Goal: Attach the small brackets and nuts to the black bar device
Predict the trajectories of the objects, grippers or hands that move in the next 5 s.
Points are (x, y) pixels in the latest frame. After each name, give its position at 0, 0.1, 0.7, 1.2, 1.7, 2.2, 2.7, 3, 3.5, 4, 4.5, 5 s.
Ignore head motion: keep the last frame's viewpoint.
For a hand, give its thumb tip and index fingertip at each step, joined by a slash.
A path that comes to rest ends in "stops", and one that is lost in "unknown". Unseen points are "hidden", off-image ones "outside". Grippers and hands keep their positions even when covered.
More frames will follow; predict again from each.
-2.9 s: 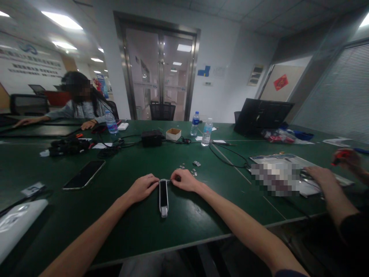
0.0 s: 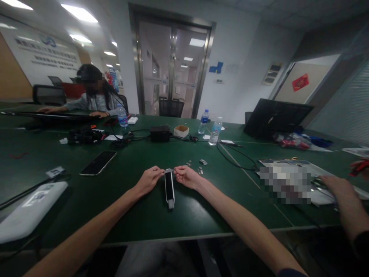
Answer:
right hand: (174, 170)/(176, 168) (174, 169)/(175, 167) (173, 167)/(171, 168) (176, 169)/(174, 167) (201, 167)/(200, 166) (202, 168)/(200, 166) (179, 174)/(175, 172) (180, 170)/(177, 169) (178, 175)/(176, 173) (176, 174)/(175, 172) (174, 174)/(173, 170) (176, 175)/(172, 169)

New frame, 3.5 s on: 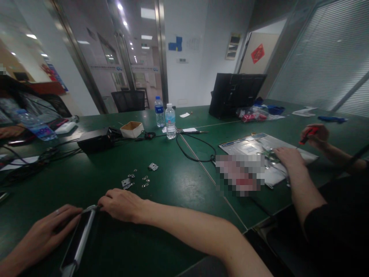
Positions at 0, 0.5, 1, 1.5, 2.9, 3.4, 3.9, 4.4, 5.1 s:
black and silver bar device: (80, 239) (82, 240) (85, 238) (83, 240) (88, 238) (88, 238) (88, 238) (87, 241) (88, 242)
small metal bracket: hidden hidden hidden hidden hidden (144, 185) (105, 204) (103, 211) (99, 215)
left hand: (76, 218)/(86, 214) (76, 220)/(87, 215) (78, 220)/(88, 216) (79, 219)/(88, 215) (70, 226)/(79, 220) (75, 222)/(83, 219) (80, 218)/(85, 216) (77, 221)/(83, 220) (77, 223)/(83, 221)
right hand: (100, 210)/(101, 207) (96, 212)/(98, 206) (94, 211)/(97, 203) (95, 212)/(92, 204) (146, 182)/(146, 180) (144, 183)/(146, 186) (106, 204)/(103, 203) (103, 211)/(101, 209) (99, 217)/(100, 213)

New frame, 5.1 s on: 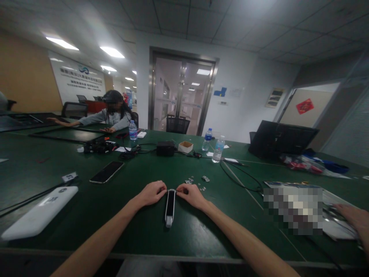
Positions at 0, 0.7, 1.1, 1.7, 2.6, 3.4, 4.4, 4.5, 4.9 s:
right hand: (177, 193)/(176, 192) (178, 194)/(177, 193) (177, 196)/(176, 191) (177, 194)/(176, 193) (205, 188)/(204, 188) (203, 184)/(200, 185) (181, 193)/(179, 192) stops

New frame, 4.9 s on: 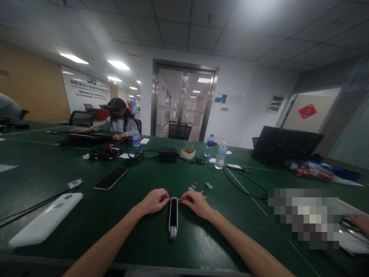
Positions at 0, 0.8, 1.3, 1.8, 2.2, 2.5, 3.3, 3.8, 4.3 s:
small silver nut: hidden hidden hidden hidden hidden hidden (202, 194) (192, 191) (188, 194)
left hand: (169, 200)/(168, 202) (169, 200)/(168, 202) (169, 200)/(168, 202) (169, 200)/(168, 202) (168, 200)/(168, 202) (169, 201)/(168, 202) (168, 201)/(168, 202) (171, 199)/(171, 196) (177, 204)/(178, 203)
right hand: (183, 201)/(182, 200) (182, 201)/(181, 201) (182, 201)/(181, 200) (191, 193)/(187, 192) (206, 190)/(202, 189) (204, 193)/(202, 193) (204, 195)/(204, 196) (193, 191)/(191, 190) (180, 201)/(179, 201)

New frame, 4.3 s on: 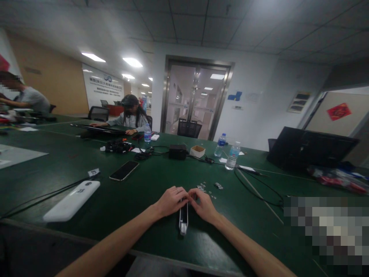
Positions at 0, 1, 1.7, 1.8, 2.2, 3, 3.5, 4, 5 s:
small silver nut: (197, 191) (187, 197) (176, 193) (178, 195) (179, 194) (180, 195) hidden hidden hidden
left hand: (186, 200)/(187, 199) (184, 199)/(186, 197) (174, 193)/(176, 191) (176, 195)/(177, 193) (177, 194)/(179, 192) (179, 195)/(180, 195) (181, 197)/(182, 195) (181, 198)/(179, 195) (179, 193)/(180, 190)
right hand: (189, 197)/(188, 197) (190, 201)/(188, 196) (194, 195)/(192, 194) (193, 196)/(192, 197) (193, 198)/(192, 198) (192, 198)/(191, 197) (194, 196)/(194, 193) (216, 194)/(217, 194) (204, 195)/(203, 196)

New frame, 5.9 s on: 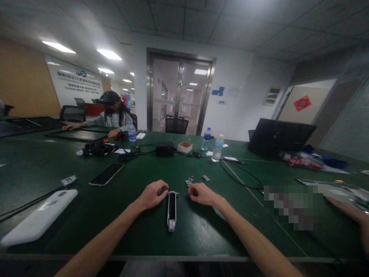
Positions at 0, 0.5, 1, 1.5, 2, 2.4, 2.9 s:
small silver nut: (189, 193) (175, 193) (175, 192) (174, 192) (167, 193) stops
left hand: (167, 191)/(168, 190) (172, 196)/(175, 194) (174, 197)/(175, 196) (172, 192)/(171, 191) (164, 193)/(166, 192) stops
right hand: (192, 197)/(190, 196) (177, 195)/(177, 193) (176, 197)/(176, 193) (179, 197)/(176, 192) (182, 194)/(180, 194) stops

